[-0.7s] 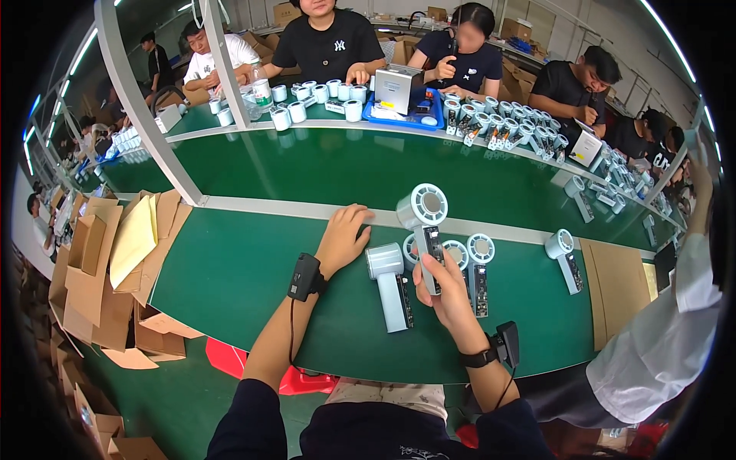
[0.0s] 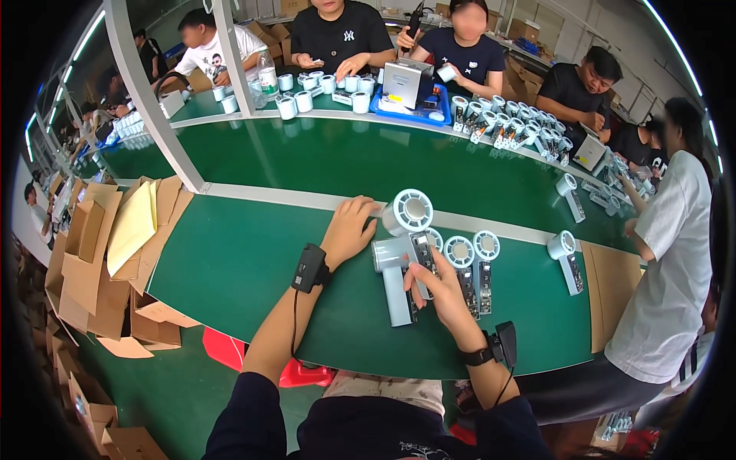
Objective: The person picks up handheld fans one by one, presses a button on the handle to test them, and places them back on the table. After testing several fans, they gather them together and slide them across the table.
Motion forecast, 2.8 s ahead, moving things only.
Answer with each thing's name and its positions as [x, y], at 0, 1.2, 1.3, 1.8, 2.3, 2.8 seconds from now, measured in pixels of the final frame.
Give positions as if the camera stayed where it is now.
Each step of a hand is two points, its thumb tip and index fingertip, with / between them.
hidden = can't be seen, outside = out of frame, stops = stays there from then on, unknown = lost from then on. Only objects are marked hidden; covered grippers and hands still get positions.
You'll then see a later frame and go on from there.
light blue handheld fan: [416, 235] [539, 270] stops
right hand: [415, 263]/[404, 256] [512, 291]/[487, 287] [472, 288]/[446, 282] [412, 311]/[408, 302] [401, 324]/[401, 318] [488, 261]/[488, 241]

